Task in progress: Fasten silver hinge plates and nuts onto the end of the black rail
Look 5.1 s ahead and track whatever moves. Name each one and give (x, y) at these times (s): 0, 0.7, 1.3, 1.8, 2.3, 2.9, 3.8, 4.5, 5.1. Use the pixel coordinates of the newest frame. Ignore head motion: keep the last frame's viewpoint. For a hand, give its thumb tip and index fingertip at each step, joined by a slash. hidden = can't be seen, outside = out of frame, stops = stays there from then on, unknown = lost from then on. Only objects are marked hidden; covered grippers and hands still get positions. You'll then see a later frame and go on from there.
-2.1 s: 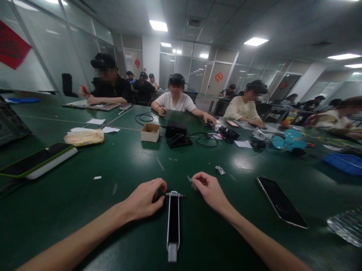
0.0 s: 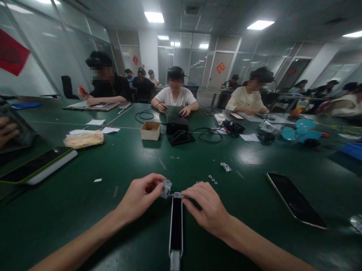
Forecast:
silver hinge plate: (166, 189) (163, 193) (166, 197) (165, 198) hidden hidden hidden hidden hidden
silver hinge plate: (226, 167) (226, 167) (226, 167) (226, 167) (224, 164) (208, 175) (192, 198) (189, 198) (186, 198)
left hand: (164, 185)/(167, 182) (162, 188)/(164, 190) (164, 196)/(167, 194) (163, 198)/(165, 198) (164, 200)/(166, 199) stops
right hand: (185, 200)/(181, 196) (189, 199)/(186, 201) (189, 201)/(187, 204) (197, 183)/(200, 183) (225, 167)/(228, 168) (209, 178)/(207, 179) (185, 207)/(188, 199) (181, 211)/(185, 197) (187, 200)/(185, 198)

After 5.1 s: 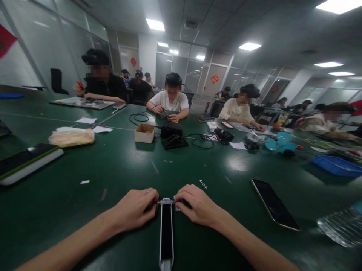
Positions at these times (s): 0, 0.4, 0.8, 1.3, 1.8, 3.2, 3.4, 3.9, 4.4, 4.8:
left hand: (155, 205)/(156, 207) (152, 201)/(151, 201) (151, 197)/(150, 198) (151, 194)/(150, 196) (154, 202)/(156, 201) (154, 204)/(156, 205) stops
right hand: (178, 205)/(176, 203) (202, 182)/(200, 177) (210, 180)/(205, 181) (201, 181)/(201, 183) (188, 190)/(184, 188) (179, 207)/(176, 205) stops

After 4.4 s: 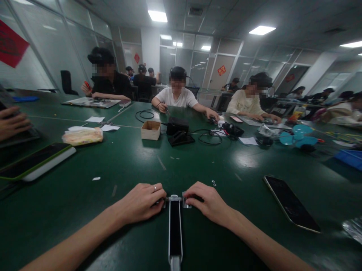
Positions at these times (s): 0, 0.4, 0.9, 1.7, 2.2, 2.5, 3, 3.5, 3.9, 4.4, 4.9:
silver hinge plate: (164, 203) (164, 203) (164, 202) (164, 202) (165, 202) (165, 202) (162, 199) (160, 195) (160, 195) (160, 199) (160, 203)
left hand: (161, 200)/(163, 201) (162, 200)/(164, 201) (161, 200)/(164, 202) (162, 199)/(165, 201) (161, 199)/(165, 201) (161, 199)/(164, 201) (175, 215)/(174, 209) (177, 218)/(175, 217) (175, 217)/(175, 217) (169, 211)/(176, 209) (161, 198)/(164, 196)
right hand: (187, 201)/(184, 200) (186, 203)/(184, 200) (186, 205)/(183, 200) (206, 181)/(200, 177) (200, 187)/(198, 188) (194, 190)/(194, 191) (180, 214)/(177, 216) (181, 218)/(176, 219) (181, 219)/(176, 220) (182, 208)/(178, 209) (188, 195)/(186, 196)

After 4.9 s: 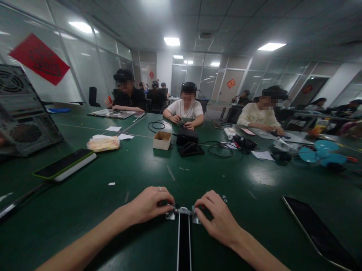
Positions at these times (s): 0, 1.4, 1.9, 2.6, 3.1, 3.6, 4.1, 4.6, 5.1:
right hand: (198, 208)/(196, 209) (197, 215)/(196, 215) stops

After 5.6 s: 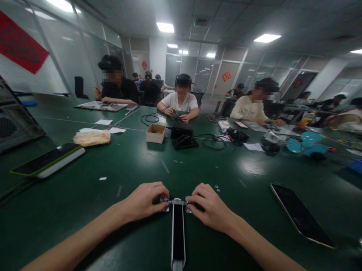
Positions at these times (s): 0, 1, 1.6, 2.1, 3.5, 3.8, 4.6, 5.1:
right hand: (189, 205)/(187, 203) (189, 205)/(188, 203) (190, 206)/(188, 203) (215, 182)/(217, 180) (192, 206)/(185, 201) (192, 207)/(187, 203) (191, 204)/(187, 203) (191, 207)/(187, 203)

